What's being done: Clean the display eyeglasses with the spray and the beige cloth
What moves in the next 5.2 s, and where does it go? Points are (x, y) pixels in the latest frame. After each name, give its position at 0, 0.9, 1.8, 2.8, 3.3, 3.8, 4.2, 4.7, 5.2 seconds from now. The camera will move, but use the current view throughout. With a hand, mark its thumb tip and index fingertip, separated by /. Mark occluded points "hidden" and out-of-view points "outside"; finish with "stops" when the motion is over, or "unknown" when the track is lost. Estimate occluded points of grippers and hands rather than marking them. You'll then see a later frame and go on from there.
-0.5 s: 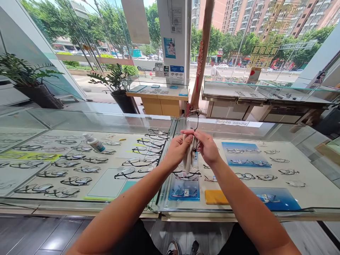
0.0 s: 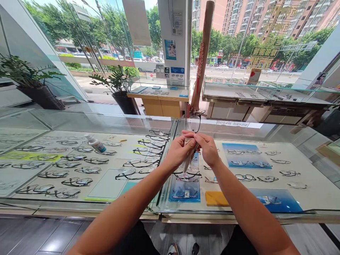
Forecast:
black half-rim eyeglasses: (196, 133) (196, 133) (195, 132) (195, 132) (204, 127) (189, 136) stops
beige cleaning cloth: (188, 152) (190, 153) (188, 152) (189, 152) (185, 146) (181, 141) (179, 144) (181, 143) (182, 141)
left hand: (199, 139)/(197, 140) (196, 136)/(196, 143) (200, 140)/(197, 144) (198, 138)/(196, 139) (186, 128)/(190, 135) (177, 121)/(182, 130) (183, 127)/(184, 136) (189, 135)/(189, 132) (190, 138)/(187, 132)
right hand: (194, 134)/(184, 139) (195, 133)/(184, 136) (194, 133)/(195, 138) (194, 132)/(194, 137) (205, 125)/(204, 131) (190, 136)/(190, 141) stops

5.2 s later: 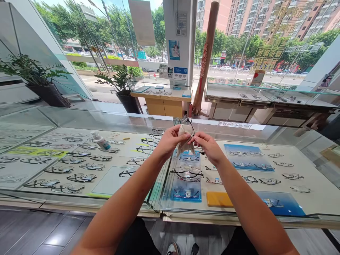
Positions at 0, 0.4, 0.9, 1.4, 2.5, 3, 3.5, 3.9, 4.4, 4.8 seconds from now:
left hand: (194, 137)/(190, 132) (195, 138)/(193, 133) (194, 133)/(189, 135) (186, 124)/(187, 134) (192, 131)/(192, 132) (193, 131)/(187, 137) (189, 131)/(190, 140) (194, 132)/(188, 138) (191, 136)/(192, 137) (190, 129)/(185, 137)
right hand: (193, 136)/(192, 142) (192, 137)/(191, 144) (190, 139)/(188, 143) (187, 141)/(186, 146) (191, 137)/(191, 144) (189, 140)/(188, 147) (194, 139)/(195, 146) (190, 141)/(190, 149) (195, 137)/(194, 145) (188, 141)/(188, 150)

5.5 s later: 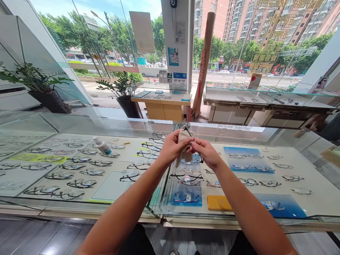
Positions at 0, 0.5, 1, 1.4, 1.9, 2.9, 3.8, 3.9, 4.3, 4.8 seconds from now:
black half-rim eyeglasses: (192, 142) (195, 140) (189, 145) (202, 132) (201, 132) (205, 117) (204, 87) stops
beige cleaning cloth: (183, 148) (187, 146) (181, 150) (180, 144) (178, 136) (170, 111) (161, 93) (163, 93) (166, 94) (166, 95)
left hand: (194, 139)/(188, 140) (192, 138)/(193, 139) (186, 131)/(183, 142) (179, 126)/(181, 127) (189, 136)/(182, 124) (196, 125)/(184, 98) (195, 101)/(172, 76) (196, 102)/(174, 76) (197, 102)/(175, 76) (199, 102)/(178, 78)
right hand: (192, 142)/(189, 151) (196, 140)/(194, 149) (186, 148)/(184, 154) (205, 132)/(203, 138) (204, 135)/(204, 140) (223, 105)/(218, 104) (220, 105)/(234, 81) (221, 105)/(235, 80) (222, 104)/(235, 80) (222, 104)/(234, 76)

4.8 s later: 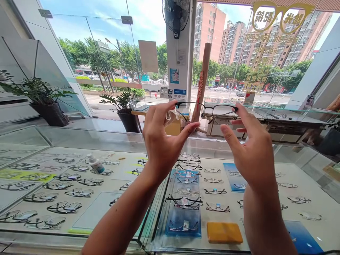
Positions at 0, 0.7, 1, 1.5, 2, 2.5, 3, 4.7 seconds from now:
black half-rim eyeglasses: (206, 110) (206, 110) (203, 107) (202, 106) (201, 106) (203, 107) (202, 107) (200, 106)
beige cleaning cloth: (169, 118) (169, 117) (164, 118) (164, 119) (166, 121) (167, 123) (167, 123) (160, 123)
left hand: (200, 124)/(181, 103) (200, 125)/(181, 100) (195, 123)/(174, 95) (191, 123)/(172, 93) (189, 121)/(171, 94) (190, 122)/(172, 95) (190, 121)/(171, 91) (187, 120)/(167, 92)

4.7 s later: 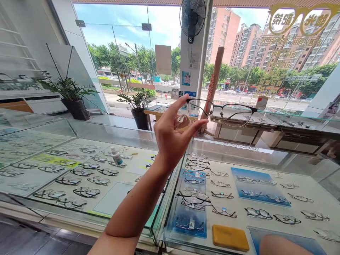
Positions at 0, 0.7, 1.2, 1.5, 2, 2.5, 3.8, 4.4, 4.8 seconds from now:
black half-rim eyeglasses: (219, 109) (221, 111) (221, 112) (221, 112) (222, 112) (221, 111) (223, 114) (224, 114) (221, 114)
beige cleaning cloth: (182, 123) (185, 123) (185, 124) (185, 122) (184, 122) (183, 124) (189, 126) (187, 122) (186, 125)
left hand: (204, 121)/(190, 95) (210, 125)/(193, 98) (210, 125)/(194, 98) (210, 125)/(193, 98) (213, 125)/(195, 100) (211, 124)/(193, 99) (216, 125)/(200, 104) (211, 122)/(198, 103) (211, 125)/(195, 104)

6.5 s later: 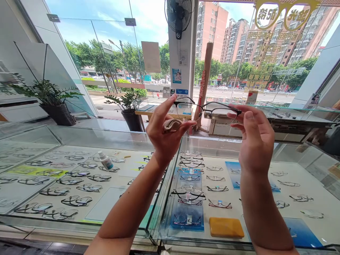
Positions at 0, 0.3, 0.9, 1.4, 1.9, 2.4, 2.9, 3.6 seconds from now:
black half-rim eyeglasses: (205, 108) (208, 111) (212, 124) (209, 133) (207, 120) (206, 134) (198, 173) (194, 179)
beige cleaning cloth: (172, 125) (175, 125) (186, 125) (186, 127) (192, 132) (190, 135) (198, 164) (190, 171)
left hand: (194, 123)/(173, 98) (198, 122)/(180, 97) (207, 133)/(199, 112) (206, 141)/(196, 116) (209, 129)/(203, 135) (198, 138)/(198, 141) (195, 169)/(194, 172) (188, 178)/(189, 179)
right hand: (246, 113)/(235, 108) (245, 113)/(234, 111) (220, 126)/(217, 127) (211, 134)/(212, 137) (210, 127)/(209, 130) (228, 123)/(221, 123) unknown

